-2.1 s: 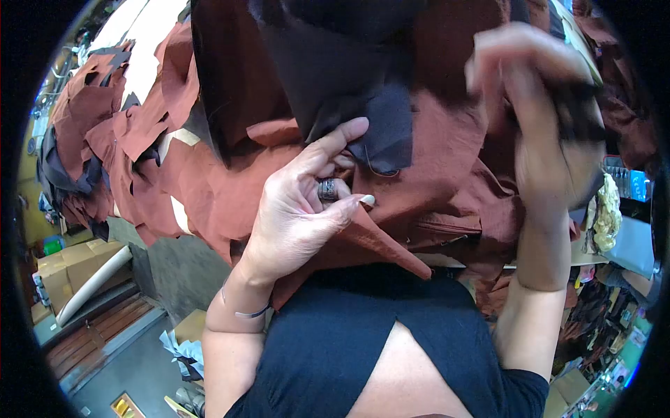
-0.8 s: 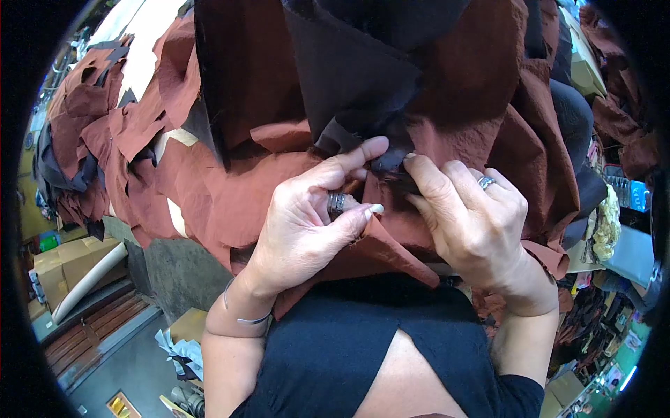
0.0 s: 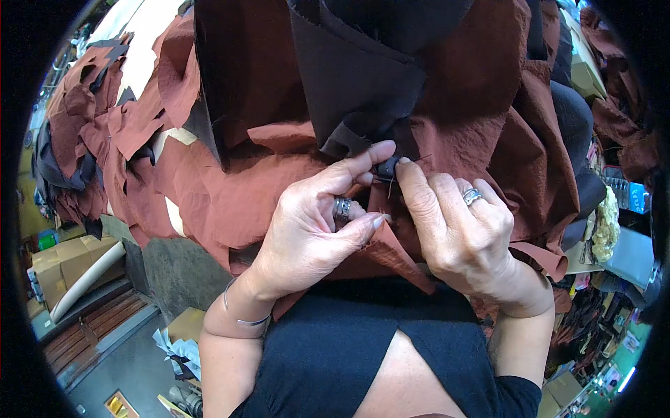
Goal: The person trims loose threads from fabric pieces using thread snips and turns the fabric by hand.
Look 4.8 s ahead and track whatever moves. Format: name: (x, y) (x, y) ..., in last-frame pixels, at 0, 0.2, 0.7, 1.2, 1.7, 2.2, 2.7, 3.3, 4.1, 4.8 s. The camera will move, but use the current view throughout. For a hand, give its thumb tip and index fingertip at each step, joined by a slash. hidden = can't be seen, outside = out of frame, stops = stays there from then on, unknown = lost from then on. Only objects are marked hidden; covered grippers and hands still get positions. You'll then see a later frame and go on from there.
black thread snips: (389, 180) (387, 180) (391, 184) (482, 136) (553, 126) (581, 128) (593, 160) (471, 156) (446, 267) (435, 164)
rust zippered fabric piece with dark lining: (361, 120) (361, 121) (360, 122) (358, 108) (182, 65) hidden (335, 250) (345, 221) (346, 212) (353, 211)
left hand: (379, 218)/(384, 147) (379, 221)/(384, 150) (379, 221)/(379, 146) (400, 256)/(412, 189) (65, 195)/(56, 180) unknown
right hand: (425, 206)/(415, 159) (422, 211)/(412, 161) (417, 206)/(413, 166) (468, 153)/(475, 104) (535, 140)/(541, 86) (556, 124)/(556, 95) (544, 145)/(538, 78) (451, 147)/(443, 127) (433, 213)/(410, 195) (426, 182)/(437, 135)

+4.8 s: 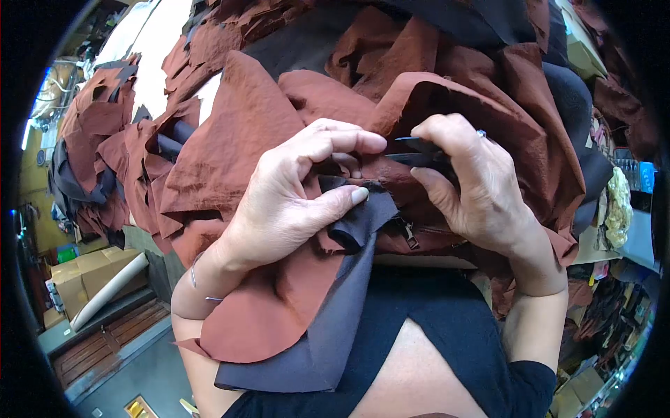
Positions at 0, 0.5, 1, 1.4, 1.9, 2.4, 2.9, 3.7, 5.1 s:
black thread snips: (424, 155) (400, 172) (389, 175) (382, 179) (380, 183) (379, 184) (379, 185) (416, 160) hidden
rust zippered fabric piece with dark lining: (351, 204) (348, 202) (345, 203) (345, 205) (347, 206) (346, 208) (345, 210) (354, 216) (366, 183)
left hand: (357, 191)/(376, 145) (363, 201)/(374, 139) (364, 203)/(377, 136) (369, 204)/(376, 134) (362, 200)/(386, 135) (363, 200)/(388, 139) (362, 201)/(388, 140) (373, 204)/(352, 147) (227, 159)/(219, 138)
right hand: (420, 173)/(420, 127) (425, 185)/(415, 157) (410, 189)/(402, 152) (409, 191)/(400, 161) (410, 188)/(405, 164) (412, 188)/(407, 167) (412, 192)/(409, 169) (395, 171)/(380, 142) (534, 83)/(530, 44)

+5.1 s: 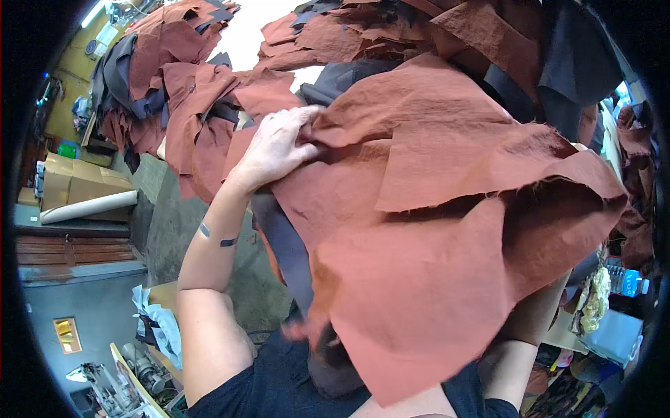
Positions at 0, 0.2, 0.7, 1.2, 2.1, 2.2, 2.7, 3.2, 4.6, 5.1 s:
black thread snips: hidden hidden hidden hidden (449, 177) (432, 199) (448, 195) (504, 172) hidden (482, 200)
rust zippered fabric piece with dark lining: (429, 214) (421, 203) (416, 204) (423, 200) (395, 203) (381, 201) (385, 200) (421, 182) (456, 215) (451, 223)
left hand: (314, 142)/(315, 121) (273, 94)/(285, 83) (324, 115)/(313, 89) (289, 131)/(295, 109) (372, 181)/(388, 173) (323, 164)/(332, 146) (335, 161)/(331, 162) (390, 130)/(406, 100) (433, 222)/(442, 211) (442, 212)/(432, 204)
right hand: (563, 186)/(571, 157) (564, 184)/(571, 155) (567, 175)/(572, 146) (573, 161)/(576, 131) (439, 182)/(417, 143) (433, 193)/(400, 164) (424, 194)/(411, 183) (476, 178)/(464, 144) (543, 141)/(541, 130) (475, 195)/(478, 178)

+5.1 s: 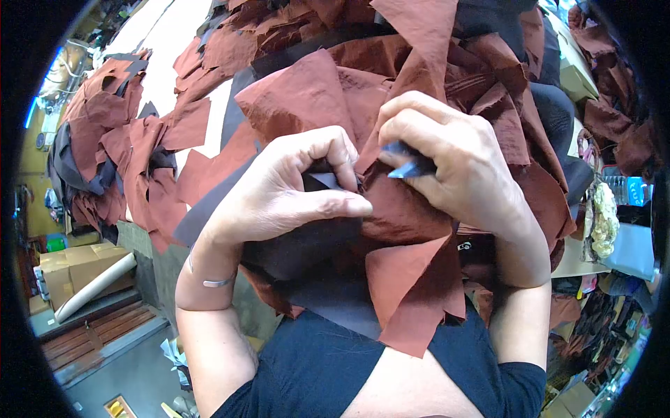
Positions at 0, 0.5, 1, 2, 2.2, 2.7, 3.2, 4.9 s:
black thread snips: (410, 162) (408, 173) (388, 169) (374, 169) (371, 173) (369, 177) (373, 173) (511, 106)
rust zippered fabric piece with dark lining: (377, 204) (363, 206) (361, 199) (362, 200) (363, 200) (362, 200) (363, 198) (293, 148)
left hand: (358, 196)/(345, 190) (350, 191)/(365, 165) (353, 187)/(363, 139) (367, 189)/(377, 146) (367, 189)/(377, 144) (366, 191)/(377, 146) (368, 191)/(379, 145) (173, 139)/(178, 122)
right hand: (401, 158)/(393, 139) (398, 199)/(384, 132) (410, 186)/(400, 149) (402, 191)/(396, 154) (405, 190)/(399, 155) (412, 195)/(392, 155) (406, 190)/(395, 152) (458, 96)/(441, 72)

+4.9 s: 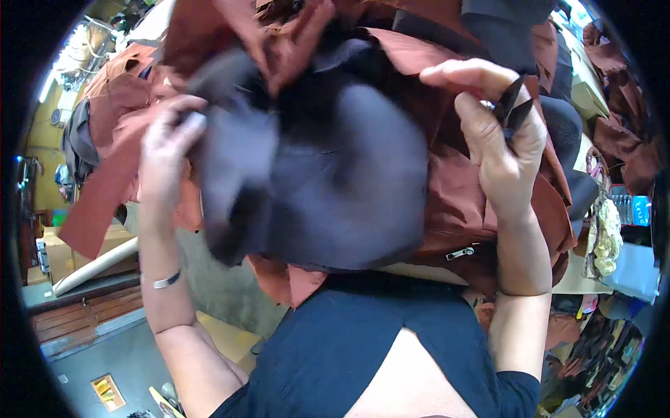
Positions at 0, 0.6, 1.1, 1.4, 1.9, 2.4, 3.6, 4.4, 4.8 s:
black thread snips: (511, 107) (311, 262) (311, 158) (338, 126) (301, 140) (336, 111) (343, 204) (333, 207) (333, 207)
rust zippered fabric piece with dark lining: (309, 141) (304, 165) (282, 178) (282, 182) (278, 191) (292, 190) (308, 188) stops
left hand: (196, 120)/(202, 106) (253, 160)/(267, 121) (285, 211)/(253, 190) (275, 207)/(248, 178) (252, 214)/(263, 191) (289, 230)/(297, 191) (311, 220)/(314, 171) (317, 215)/(324, 173) (317, 220)/(327, 176)
right hand: (462, 97)/(447, 74) (318, 247)/(280, 223) (304, 170)/(285, 140) (322, 155)/(298, 133) (284, 168)/(278, 145) (318, 126)/(310, 97) (371, 219)/(348, 184) (371, 220)/(348, 184) (363, 222)/(349, 185)

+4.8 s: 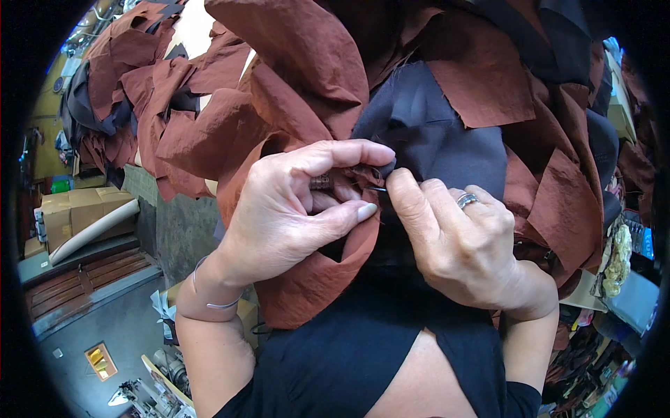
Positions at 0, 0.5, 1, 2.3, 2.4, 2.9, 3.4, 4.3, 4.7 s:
black thread snips: (381, 192) (381, 191) (403, 176) (428, 163) (470, 166) (412, 152) (553, 295) hidden hidden
rust zippered fabric piece with dark lining: (361, 172) (362, 171) (361, 167) (330, 148) (327, 141) (319, 139) (398, 181) (538, 114) (563, 108)
left hand: (365, 209)/(383, 155) (365, 208)/(383, 155) (379, 240)/(358, 149) (282, 191)/(274, 187) (321, 175)/(318, 177) (375, 289)/(381, 261) (297, 82)/(326, 49) unknown
right hand: (414, 214)/(406, 169) (414, 211)/(407, 170) (402, 199)/(405, 160) (412, 187)/(421, 145) (434, 184)/(456, 134) (402, 169)/(411, 114) (532, 296)/(541, 227) unknown

